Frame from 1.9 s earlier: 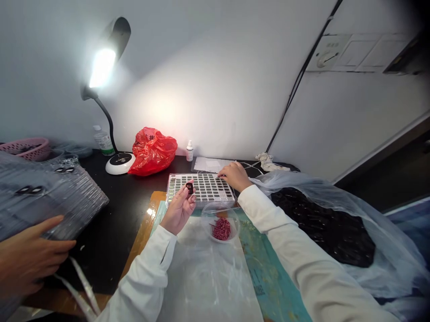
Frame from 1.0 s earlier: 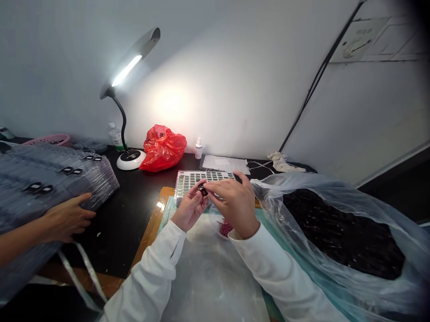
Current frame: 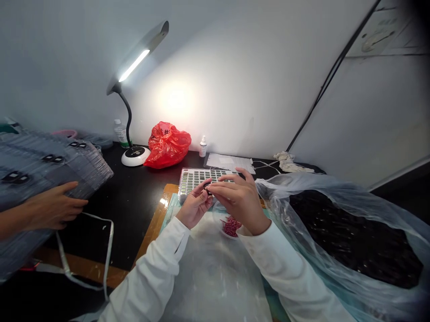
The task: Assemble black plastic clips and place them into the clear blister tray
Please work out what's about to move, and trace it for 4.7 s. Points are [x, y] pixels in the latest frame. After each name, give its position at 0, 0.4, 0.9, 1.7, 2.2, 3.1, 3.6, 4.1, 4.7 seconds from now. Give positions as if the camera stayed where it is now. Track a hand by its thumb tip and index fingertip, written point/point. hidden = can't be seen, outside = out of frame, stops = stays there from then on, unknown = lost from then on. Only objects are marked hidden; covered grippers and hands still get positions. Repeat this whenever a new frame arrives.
small black plastic casing: [208, 189] [211, 191] [213, 195] [214, 192] [211, 190] [207, 187] [212, 185] [217, 183] [232, 130]
left hand: [207, 191]/[210, 180] [211, 193]/[216, 184] [212, 194]/[217, 186] [212, 193]/[215, 188] [208, 191]/[213, 186] [203, 183]/[210, 179] unknown
right hand: [212, 189]/[210, 191] [216, 192]/[212, 193] [217, 191]/[212, 190] [215, 188]/[213, 185] [221, 185]/[213, 183] [237, 217]/[231, 219] [224, 216]/[224, 220] [229, 210]/[224, 213] [229, 208]/[227, 207]

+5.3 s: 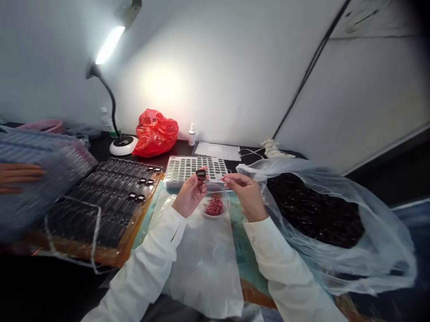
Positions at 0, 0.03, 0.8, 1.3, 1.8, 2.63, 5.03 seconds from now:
small black plastic casing: [201, 175] [201, 175] [206, 181] stops
small pink connector strip: [223, 179] [224, 179] [215, 186] [214, 189] [213, 190] [211, 189] [210, 188]
left hand: [198, 174]/[205, 168] [198, 174]/[205, 168] [201, 180]/[212, 173] [197, 181]/[211, 173] [196, 180]/[210, 173] [197, 180]/[210, 174] [132, 191]/[142, 186]
right hand: [224, 179]/[224, 177] [225, 178]/[224, 177] [215, 184]/[217, 184] [214, 187]/[216, 185] [213, 187]/[214, 186] [211, 190]/[212, 190] [213, 190]/[212, 191]

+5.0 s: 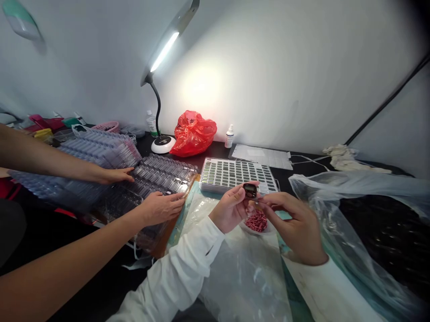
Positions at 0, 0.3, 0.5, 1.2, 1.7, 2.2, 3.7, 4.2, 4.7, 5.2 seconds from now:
small pink connector strip: [258, 200] [263, 189] [257, 182] [251, 187] [255, 187] [254, 187] hidden hidden hidden hidden
left hand: [171, 190]/[180, 185] [245, 189]/[253, 186] [242, 186]/[249, 186] [240, 188]/[250, 180] [242, 190]/[251, 181] [243, 190]/[252, 184] [245, 192]/[253, 190] [245, 191]/[248, 196] [246, 193]/[250, 194] [248, 192]/[253, 192]
right hand: [262, 203]/[261, 204] [272, 187]/[267, 189] [262, 178]/[257, 178] [257, 187]/[254, 189] [262, 187]/[258, 188] [263, 185]/[254, 186] [260, 187]/[253, 187] [262, 185]/[255, 185] [263, 185]/[256, 186] [264, 187]/[257, 190]

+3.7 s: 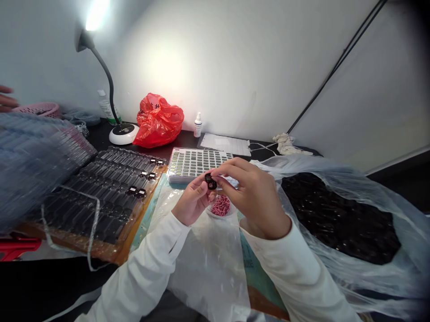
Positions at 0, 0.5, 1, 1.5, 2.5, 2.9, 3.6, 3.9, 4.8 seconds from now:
small pink connector strip: hidden hidden hidden hidden hidden hidden [219, 176] [222, 175] [230, 174]
left hand: [206, 181]/[214, 178] [206, 181]/[210, 184] [207, 182]/[211, 183] [208, 181]/[214, 180] [207, 181]/[208, 186] [207, 182]/[211, 181] [230, 149]/[245, 155] [204, 183]/[212, 174] [208, 182]/[217, 172]
right hand: [220, 175]/[213, 176] [221, 173]/[215, 173] [221, 173]/[216, 174] [223, 174]/[217, 178] [222, 173]/[218, 174] [221, 173]/[219, 177] [226, 176]/[223, 176] [227, 174]/[223, 175] [238, 175]/[235, 175]

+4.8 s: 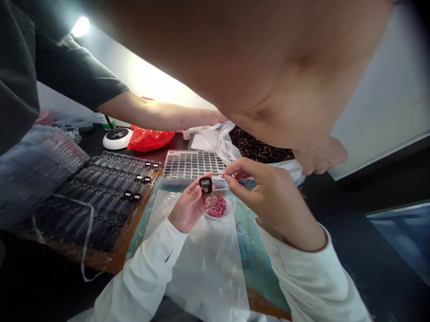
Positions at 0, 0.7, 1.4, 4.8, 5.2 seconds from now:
small black plastic casing: [206, 185] [260, 235] hidden hidden hidden
translucent plastic bag of black parts: [255, 149] [255, 149] [255, 149] [255, 149] [233, 131]
left hand: [201, 185]/[211, 174] [251, 235]/[270, 228] [249, 230]/[259, 226] [152, 177]/[156, 170] unknown

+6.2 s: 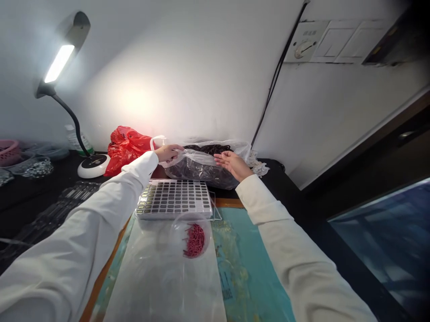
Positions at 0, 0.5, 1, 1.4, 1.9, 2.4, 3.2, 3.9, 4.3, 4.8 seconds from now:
small black plastic casing: hidden [171, 203] [172, 219] [172, 220] [172, 218] [174, 219] [173, 221] [170, 219] [172, 212] [175, 215]
left hand: [179, 155]/[183, 150] [177, 194]/[186, 185] [189, 217]/[184, 215] [191, 222]/[187, 218] [186, 217]/[186, 213] [189, 215]/[192, 205] [189, 217]/[192, 202] [173, 203]/[178, 210] [182, 211]/[181, 205] [173, 208]/[177, 206]
right hand: [219, 155]/[223, 156] [210, 196]/[213, 200] [195, 218]/[195, 220] [192, 217]/[191, 219] [192, 219]/[192, 224] [192, 219]/[191, 223] [189, 218]/[188, 214] [186, 220]/[185, 217] [189, 219]/[192, 217] [187, 220]/[190, 215]

